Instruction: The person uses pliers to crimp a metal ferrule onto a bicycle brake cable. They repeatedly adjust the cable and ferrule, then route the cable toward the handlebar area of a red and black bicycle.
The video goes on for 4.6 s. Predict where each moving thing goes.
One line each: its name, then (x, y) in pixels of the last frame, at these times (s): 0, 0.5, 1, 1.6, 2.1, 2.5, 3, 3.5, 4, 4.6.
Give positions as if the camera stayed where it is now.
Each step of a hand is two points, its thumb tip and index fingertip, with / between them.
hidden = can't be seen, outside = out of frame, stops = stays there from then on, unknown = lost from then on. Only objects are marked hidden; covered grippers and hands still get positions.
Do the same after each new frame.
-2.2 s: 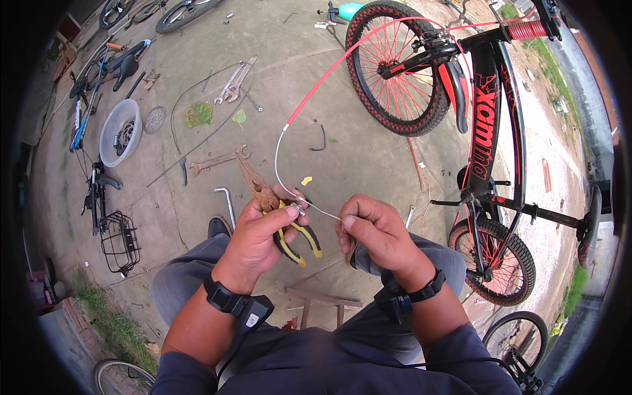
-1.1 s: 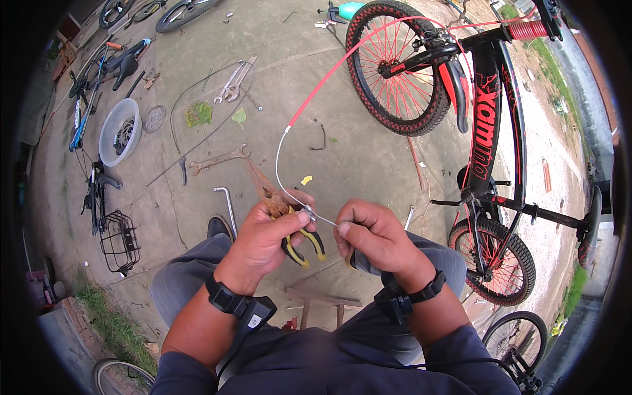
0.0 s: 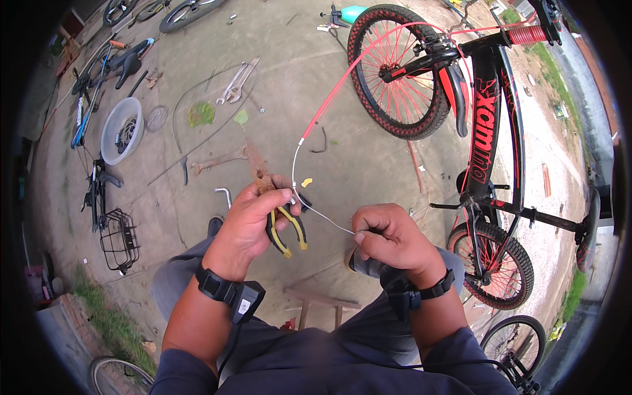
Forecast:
rusty needle-nose pliers with yellow-black handles: (268, 189) (307, 183) (390, 114) (441, 20) (453, 21) (459, 23) (466, 22) (469, 19) stops
brake cable with red housing: (303, 138) (317, 131) (370, 94) outside outside outside outside outside outside outside
left hand: (286, 191)/(291, 188) (332, 189)/(335, 181) (405, 122)/(401, 121) (440, 24)/(439, 18) (442, 21)/(450, 16) (451, 20)/(462, 16) (458, 20)/(468, 17) (464, 20)/(472, 16) (479, 25)/(473, 21) (476, 23)/(473, 19)
right hand: (356, 238)/(365, 240) (383, 188)/(397, 184) (431, 96)/(438, 93) (498, 39)/(495, 31) (494, 40)/(493, 29) (494, 38)/(495, 29) (497, 44)/(501, 38) (498, 47)/(498, 38) (515, 48)/(516, 28) (508, 35)/(511, 37)

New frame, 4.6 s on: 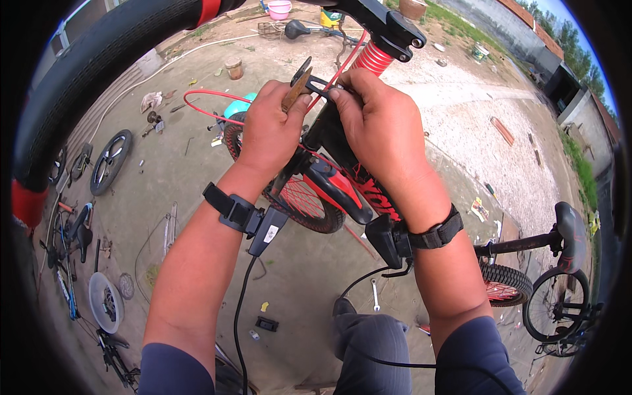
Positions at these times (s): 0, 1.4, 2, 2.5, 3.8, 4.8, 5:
rusty needle-nose pliers with yellow-black handles: (292, 97) (240, 226) (245, 252) (261, 279) (274, 365) (256, 357) (251, 357)
brake cable with red housing: (222, 94) (256, 86) (308, 91) (491, 143) (315, 309) (299, 306) (298, 310)
left hand: (303, 99)/(299, 92) (272, 223)/(274, 213) (269, 244)/(273, 237) (291, 274)/(294, 266) (296, 371)/(293, 367) (273, 369)/(267, 364) (270, 368)/(265, 363)
right hand: (337, 94)/(347, 90) (403, 26)/(399, 30) (534, 94)/(523, 90) unknown

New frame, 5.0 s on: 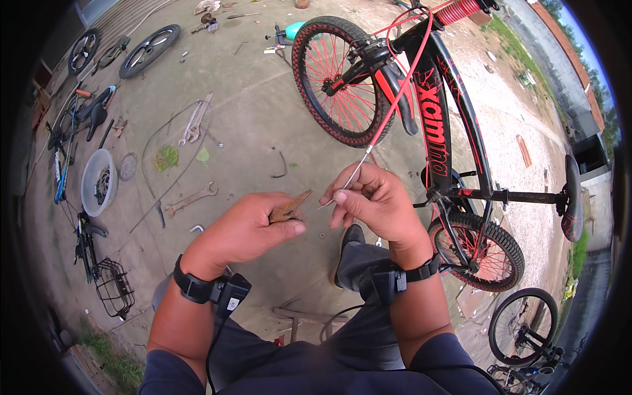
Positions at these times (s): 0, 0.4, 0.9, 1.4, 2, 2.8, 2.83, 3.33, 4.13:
rusty needle-nose pliers with yellow-black handles: (282, 212) (251, 192) (246, 198) (234, 194) (232, 193) (236, 185) (237, 185) (261, 186) (277, 190)
brake cable with red housing: (372, 144) (385, 142) (411, 147) (405, 148) (405, 149) (408, 149) (407, 149) (398, 148) (390, 146)
small silver metal ferrule: hidden hidden (274, 209) (256, 198) (262, 191) (266, 183) (268, 183) (294, 185) (316, 188)
left hand: (302, 228)/(294, 226) (279, 195)/(280, 201) (262, 198)/(278, 201) (238, 187)/(259, 192) (256, 202)/(257, 174) (263, 190)/(264, 173) (265, 190)/(265, 173) (293, 193)/(295, 173) (315, 198)/(313, 176)
right hand: (332, 197)/(332, 196) (351, 181)/(348, 178) (365, 180)/(364, 175) (358, 186)/(354, 181) (357, 191)/(348, 188) (361, 196)/(351, 193) (360, 196)/(351, 193) (349, 195)/(339, 193) (344, 192)/(330, 187)

